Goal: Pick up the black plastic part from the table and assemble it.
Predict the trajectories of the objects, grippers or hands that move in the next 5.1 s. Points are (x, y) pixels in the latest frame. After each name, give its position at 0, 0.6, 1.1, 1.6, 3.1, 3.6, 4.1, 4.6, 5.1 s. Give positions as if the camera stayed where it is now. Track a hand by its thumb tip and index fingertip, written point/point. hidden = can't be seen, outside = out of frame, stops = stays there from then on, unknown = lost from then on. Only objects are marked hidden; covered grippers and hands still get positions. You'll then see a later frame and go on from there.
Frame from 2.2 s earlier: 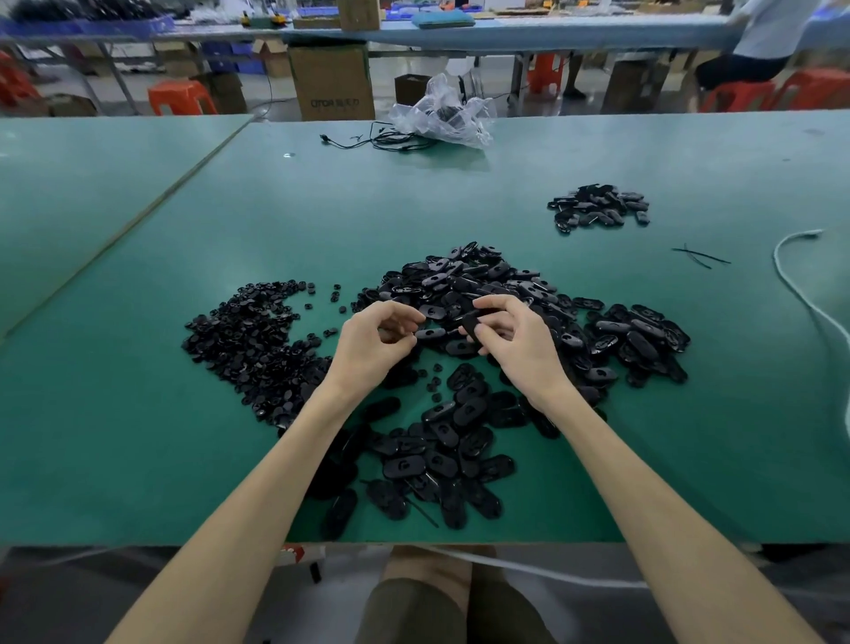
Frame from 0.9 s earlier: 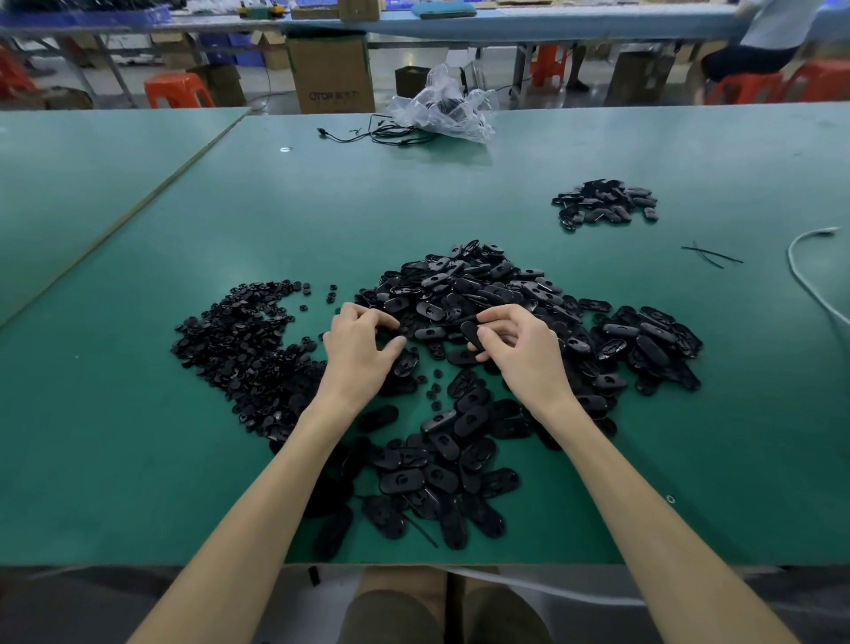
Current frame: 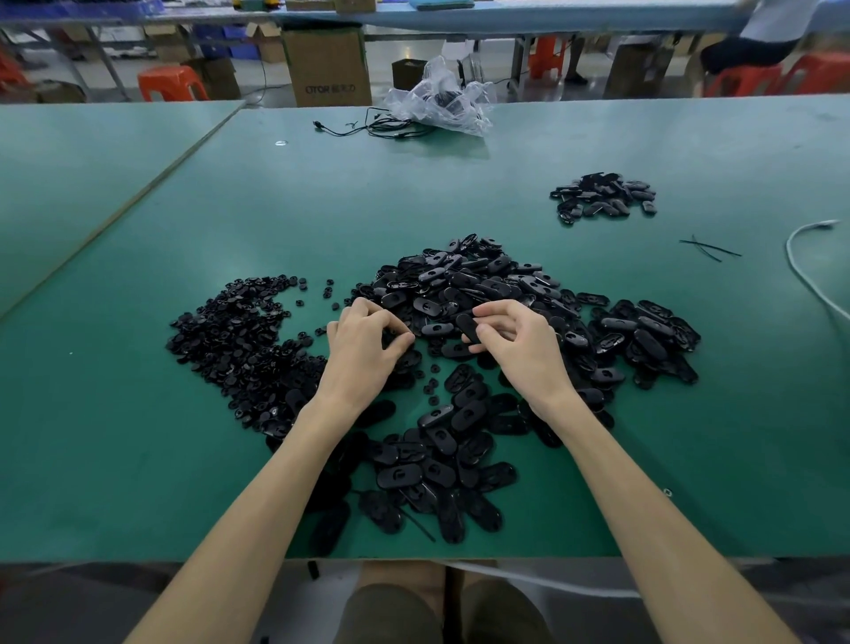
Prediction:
black oval plastic shell: (467, 325) (452, 333) (450, 333) (451, 334) (446, 342) (436, 340) (437, 344) (437, 343) (430, 328)
left hand: (410, 331)/(406, 333) (416, 320)/(418, 323) (431, 338)/(435, 328) (427, 336)/(428, 319) (434, 344)/(440, 332) (435, 350)/(437, 329) (440, 351)/(436, 342) (443, 350)/(434, 344) (425, 337)/(440, 318)
right hand: (484, 328)/(476, 315) (459, 345)/(461, 322) (460, 345)/(463, 326) (461, 345)/(462, 327) (451, 344)/(448, 330) (448, 352)/(445, 332) (451, 356)/(450, 345) (445, 362)/(450, 349) (450, 339)/(450, 332)

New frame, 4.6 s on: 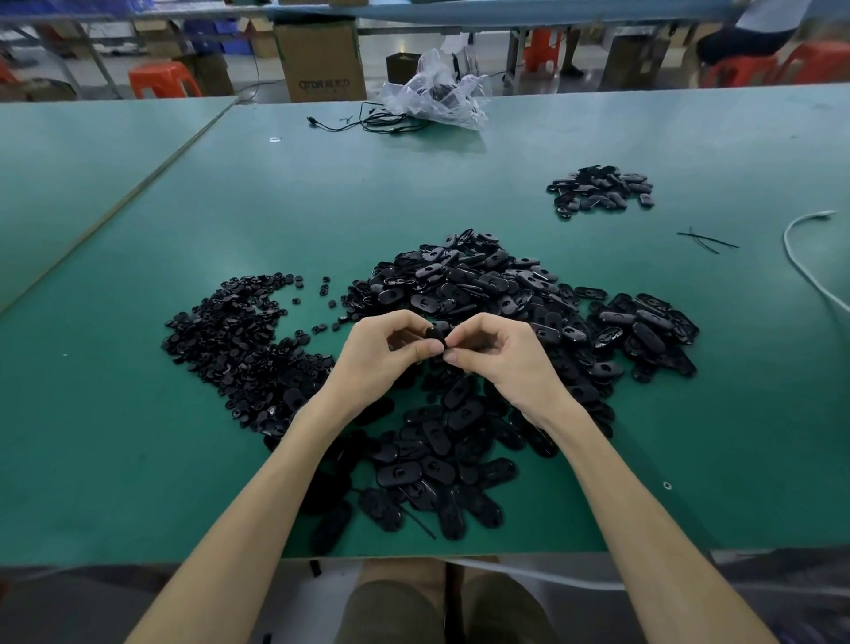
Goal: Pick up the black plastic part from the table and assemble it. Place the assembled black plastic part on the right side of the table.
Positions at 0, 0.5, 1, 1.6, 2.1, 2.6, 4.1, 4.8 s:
black oval plastic shell: (436, 340) (428, 325) (440, 341) (432, 343) (429, 345) (438, 344) (636, 316) hidden
left hand: (441, 346)/(432, 341) (423, 334)/(438, 314) (431, 343)/(443, 329) (426, 349)/(439, 337) (427, 351)/(441, 341) (433, 346)/(444, 329) (606, 315)/(617, 306) (410, 322)/(422, 316)
right hand: (443, 358)/(448, 346) (449, 335)/(449, 328) (449, 343)/(452, 336) (446, 350)/(451, 343) (443, 355)/(450, 347) (448, 347)/(454, 339) (458, 347)/(459, 340) (447, 354)/(451, 341)

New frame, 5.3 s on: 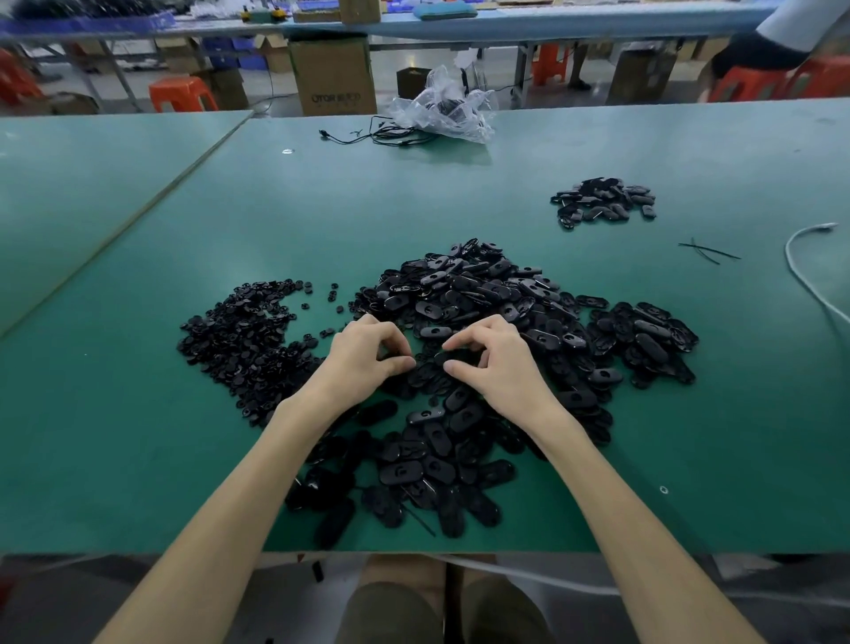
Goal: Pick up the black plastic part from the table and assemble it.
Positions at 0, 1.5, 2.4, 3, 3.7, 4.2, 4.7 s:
black oval plastic shell: (461, 357) (464, 343) (455, 335) (452, 337) (450, 339) (446, 339) (452, 342)
left hand: (413, 363)/(407, 357) (378, 340)/(379, 335) (407, 333)/(393, 344) (384, 308)/(383, 327) (433, 336)/(434, 336) (427, 338)/(439, 333) (442, 348)/(439, 341)
right hand: (445, 364)/(444, 347) (470, 343)/(463, 331) (461, 348)/(460, 324) (462, 351)/(459, 330) (458, 352)/(460, 329) (453, 352)/(457, 326) (463, 345)/(455, 306)

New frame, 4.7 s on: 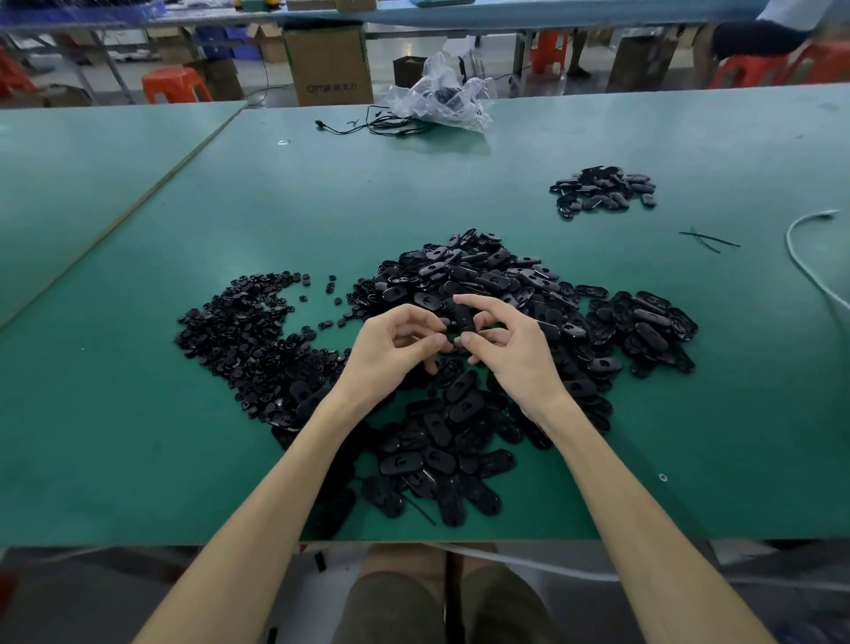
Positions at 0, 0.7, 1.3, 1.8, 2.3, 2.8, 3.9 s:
black oval plastic shell: (452, 333) (448, 329) (445, 336) (441, 335) (427, 329) (442, 340) (439, 345)
left hand: (441, 339)/(438, 333) (437, 339)/(436, 332) (435, 343)/(430, 331) (440, 340)/(423, 319) (427, 328)/(423, 312) (435, 343)/(441, 327) (432, 350)/(442, 336)
right hand: (462, 337)/(454, 297) (459, 332)/(463, 326) (447, 348)/(458, 337) (450, 347)/(458, 337) (442, 348)/(445, 344) (449, 338)/(450, 335) (446, 350)/(455, 348)

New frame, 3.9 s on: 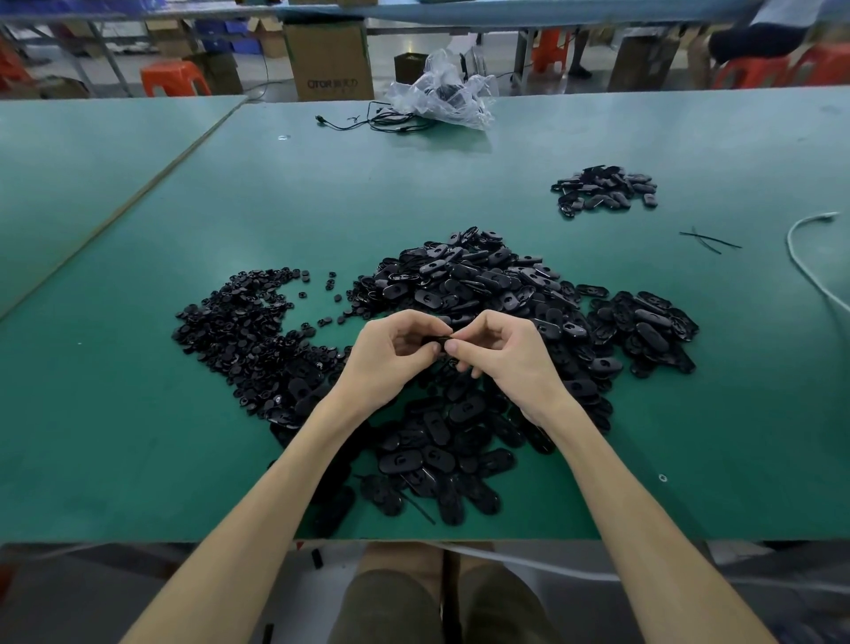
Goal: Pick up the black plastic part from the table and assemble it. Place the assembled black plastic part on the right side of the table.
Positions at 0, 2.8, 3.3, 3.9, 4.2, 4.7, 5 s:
black oval plastic shell: hidden hidden (462, 349) (479, 327) (467, 330) (460, 322) (458, 323)
left hand: (433, 348)/(443, 333) (449, 297)/(476, 287) (395, 335)/(399, 328) (378, 327)/(376, 330) (373, 325)/(374, 324) (411, 301)/(421, 314) (424, 300)/(437, 312)
right hand: (447, 347)/(456, 345) (445, 355)/(446, 327) (450, 352)/(442, 345) (466, 326)/(460, 323) (471, 322)/(462, 318) (468, 332)/(462, 313) (463, 337)/(459, 315)

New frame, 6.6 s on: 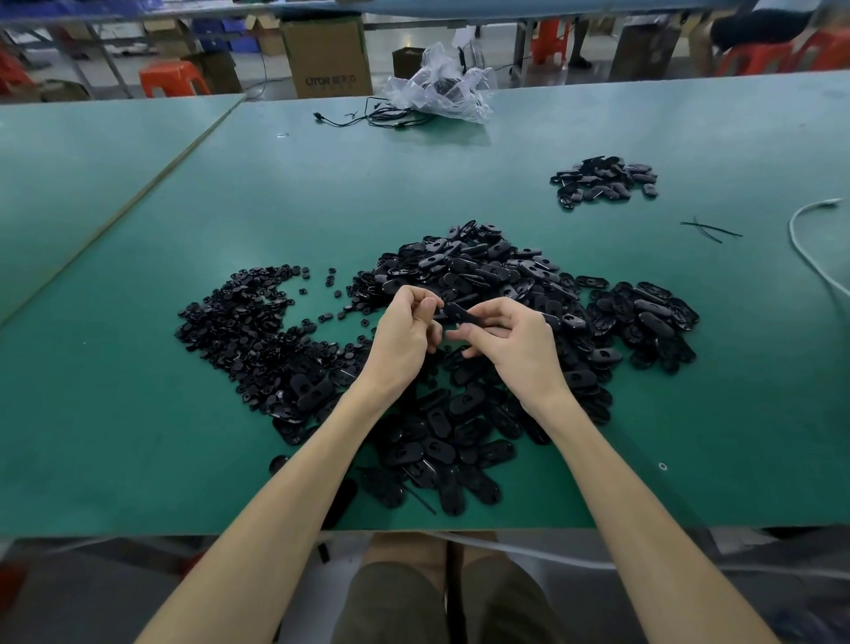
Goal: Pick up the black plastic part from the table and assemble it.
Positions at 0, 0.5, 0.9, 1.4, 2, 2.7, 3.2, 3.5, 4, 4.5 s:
left hand: (426, 297)/(439, 306) (426, 305)/(437, 303) (445, 314)/(450, 311) (447, 315)/(450, 311) (450, 318)/(447, 300) (455, 308)/(450, 314) (443, 318)/(460, 311) (451, 322)/(465, 309) (442, 322)/(457, 307) (449, 325)/(461, 309)
right hand: (460, 331)/(467, 320) (463, 331)/(464, 320) (462, 329)/(470, 320) (462, 329)/(470, 321) (463, 331)/(465, 323) (458, 321)/(457, 322) (473, 313)/(469, 300) (467, 323)/(468, 304) stops

